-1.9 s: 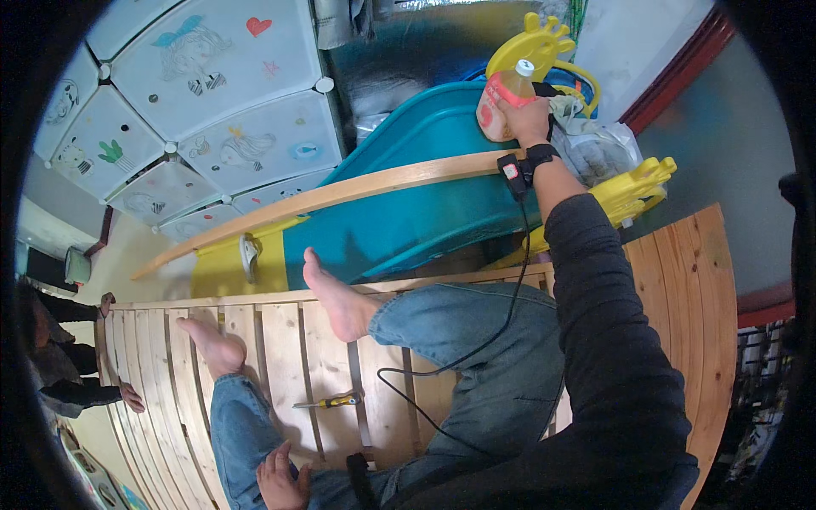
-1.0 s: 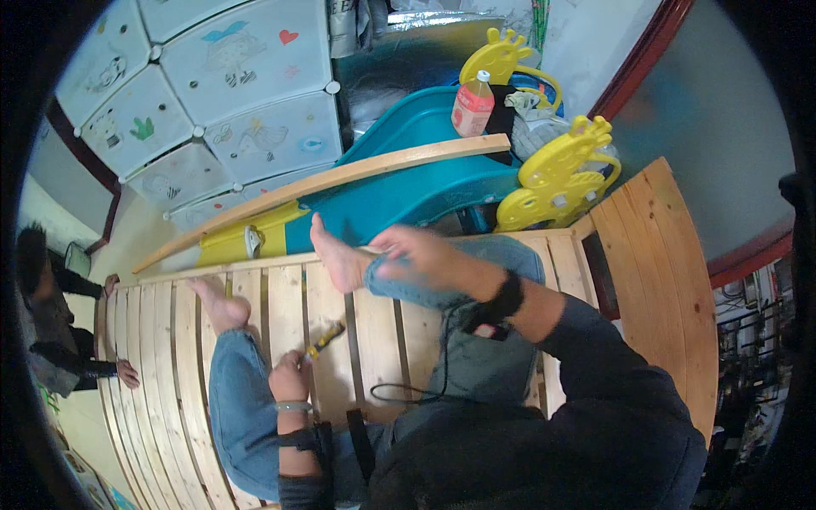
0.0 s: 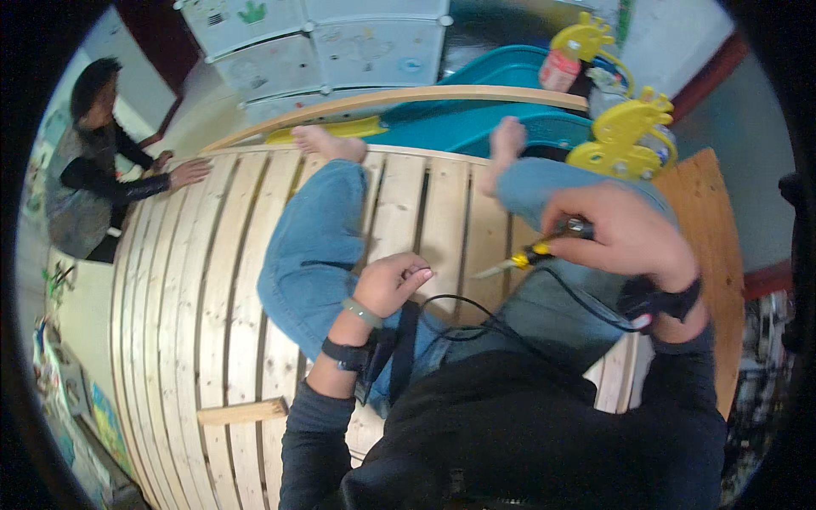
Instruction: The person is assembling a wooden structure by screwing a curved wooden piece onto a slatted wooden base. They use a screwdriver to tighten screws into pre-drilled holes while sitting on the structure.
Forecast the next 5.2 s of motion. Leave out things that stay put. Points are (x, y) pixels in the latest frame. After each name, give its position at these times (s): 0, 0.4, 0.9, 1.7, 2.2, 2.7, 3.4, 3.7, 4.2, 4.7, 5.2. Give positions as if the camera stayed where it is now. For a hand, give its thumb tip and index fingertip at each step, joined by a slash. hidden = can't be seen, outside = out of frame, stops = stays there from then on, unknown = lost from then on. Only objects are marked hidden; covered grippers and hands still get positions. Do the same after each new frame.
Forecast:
yellow and black screwdriver: (529, 255) (584, 175) (596, 187) (480, 156) (476, 154) (478, 152) (458, 144) hidden hidden hidden hidden
left hand: (430, 274)/(423, 271) (416, 296)/(404, 278) (475, 275)/(468, 257) (489, 172)/(493, 174) (476, 166)/(490, 169) (477, 160)/(489, 163) (435, 166)/(433, 167) (454, 158)/(459, 156) (467, 157)/(464, 156) (466, 154)/(456, 149) (455, 163)/(453, 158)
right hand: (560, 248)/(559, 233) (594, 159)/(593, 150) (603, 180)/(604, 179) (487, 153)/(493, 155) (484, 146)/(491, 149) (486, 139)/(496, 145) (458, 140)/(454, 141) (447, 147)/(445, 135) (473, 143)/(467, 138) (464, 135)/(468, 129) (457, 144)/(453, 138)

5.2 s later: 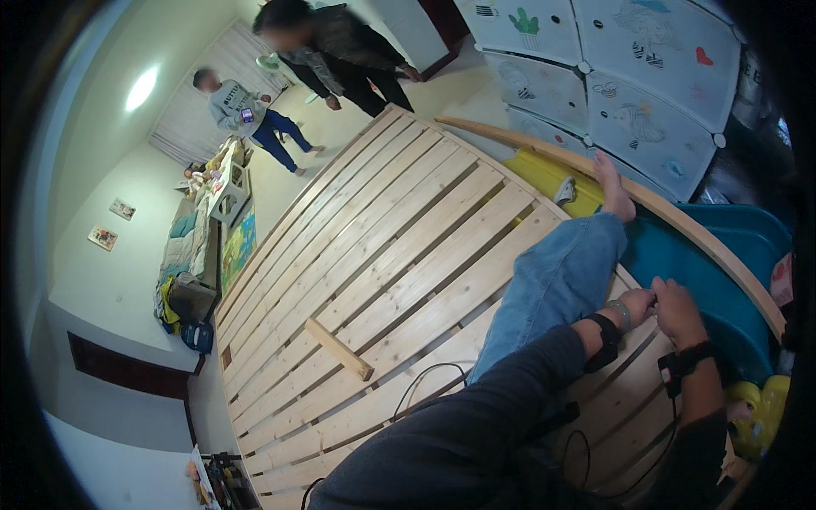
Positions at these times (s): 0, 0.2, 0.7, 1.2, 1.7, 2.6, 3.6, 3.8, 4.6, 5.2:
left hand: (651, 311)/(654, 304) (652, 302)/(655, 298) (654, 306)/(657, 290) (664, 301)/(663, 291) (665, 306)/(671, 293) (659, 316)/(665, 300) (658, 308)/(665, 296) (660, 308)/(659, 300) (661, 298)/(664, 285) (657, 309)/(660, 293)
right hand: (660, 301)/(662, 291) (659, 294)/(668, 289) (657, 290)/(664, 287) (665, 292)/(675, 285) (671, 297)/(674, 294) (669, 303)/(675, 296) (648, 297)/(662, 290) (664, 295)/(673, 287) (657, 284)/(672, 277) (662, 284)/(670, 278)

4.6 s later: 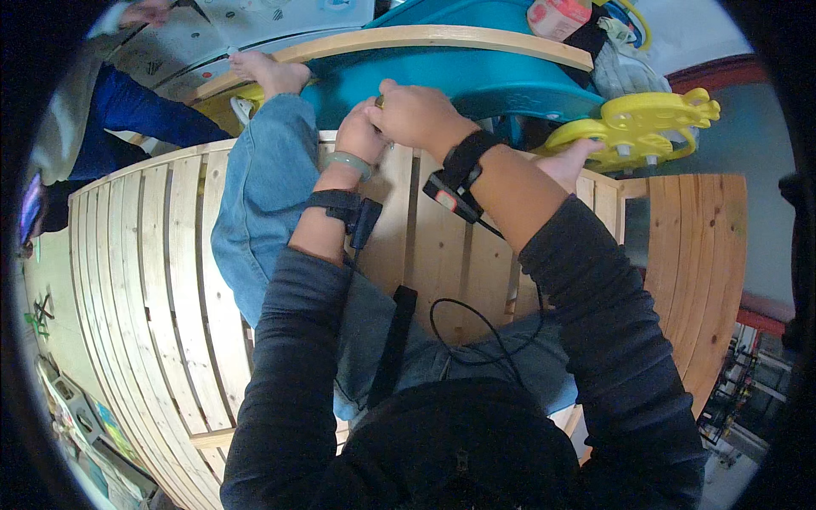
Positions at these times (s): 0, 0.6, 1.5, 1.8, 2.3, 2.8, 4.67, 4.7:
yellow and black screwdriver: (380, 102) hidden hidden hidden (421, 114) (487, 196) (78, 138) (70, 138)
left hand: (397, 123)/(390, 108) (401, 135)/(392, 119) (396, 139)/(387, 135) (395, 140)/(386, 135) (393, 137)/(380, 141) (190, 130)/(205, 134) (290, 461)/(297, 463) (289, 461)/(297, 463)
right hand: (374, 116)/(390, 95) (381, 112)/(388, 98) (389, 114)/(398, 106) (381, 123)/(383, 114) (429, 101)/(444, 101) (512, 181)/(510, 190) (76, 111)/(84, 126) (66, 113)/(74, 129)

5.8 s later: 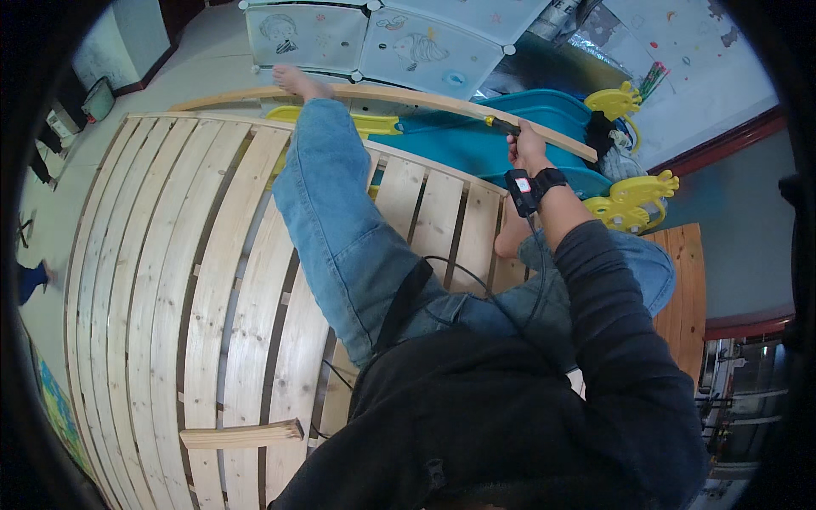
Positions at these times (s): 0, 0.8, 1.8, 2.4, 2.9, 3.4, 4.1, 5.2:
yellow and black screwdriver: (496, 124) (473, 163) (467, 170) hidden hidden (449, 154) hidden (451, 155)
left hand: (307, 66)/(283, 66) (246, 149)/(240, 156) (454, 198)/(476, 209) (438, 172)/(444, 180) (449, 164)/(449, 171) (441, 170)/(435, 165) (448, 174)/(441, 166) (450, 174)/(440, 165)
right hand: (521, 117)/(512, 130) (476, 157)/(481, 157) (475, 173)/(484, 171) (453, 168)/(448, 168) (452, 157)/(445, 154) (454, 154)/(451, 149) (457, 162)/(458, 152) (453, 159)/(451, 150)

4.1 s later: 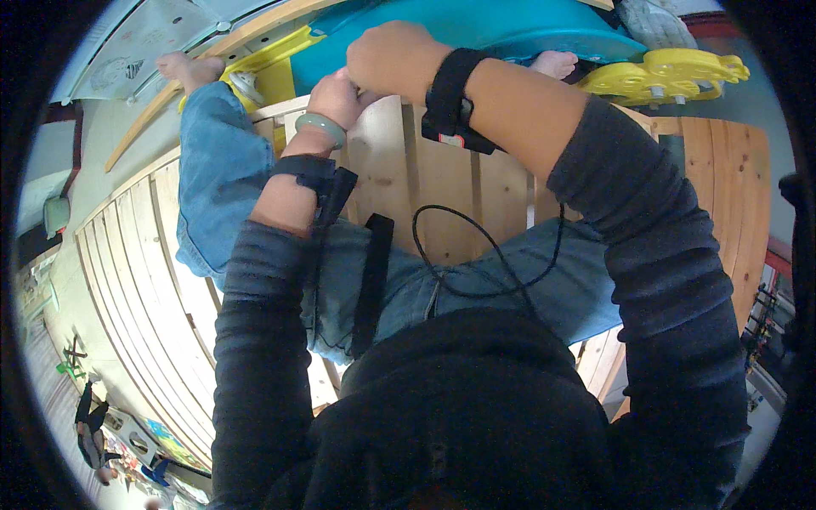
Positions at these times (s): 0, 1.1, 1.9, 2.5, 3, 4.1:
yellow and black screwdriver: hidden (354, 81) (363, 68) (370, 58) hidden hidden
left hand: (377, 89)/(364, 81) (377, 94)/(359, 83) (399, 82)/(393, 73) (396, 75)/(382, 63) (401, 83)/(392, 74) (378, 88)/(368, 75)
right hand: (367, 86)/(367, 66) (358, 87)/(353, 70) (384, 62)/(379, 46) (365, 59)/(367, 36) (399, 66)/(389, 55) (357, 68)/(364, 61)

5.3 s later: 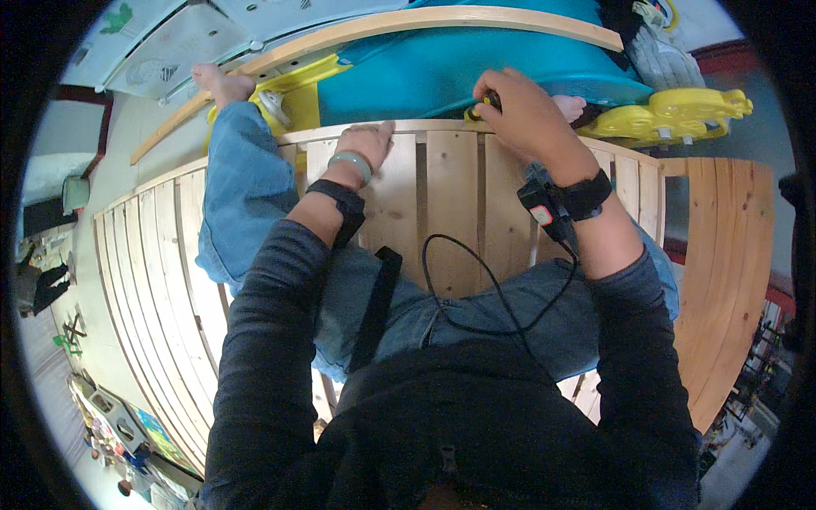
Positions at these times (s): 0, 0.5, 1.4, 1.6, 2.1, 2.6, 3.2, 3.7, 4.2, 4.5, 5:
yellow and black screwdriver: (477, 111) (496, 130) (493, 133) (494, 130) (489, 136) (388, 128) (338, 120) (316, 134) hidden hidden hidden
left hand: (387, 139)/(384, 132) (387, 135)/(374, 138) (387, 132)/(377, 138) (380, 127)/(373, 135) (368, 131)/(369, 137) (256, 126)/(272, 129) (240, 139)/(246, 125) (244, 131)/(251, 119) (331, 134)/(324, 132) stops
right hand: (483, 105)/(484, 95) (500, 120)/(508, 113) (496, 124)/(508, 119) (498, 121)/(510, 119) (492, 124)/(505, 123) (389, 116)/(398, 108) (338, 112)/(349, 100) (314, 132)/(317, 115) (302, 136)/(315, 120) (311, 153)/(304, 133) (318, 131)/(301, 111)

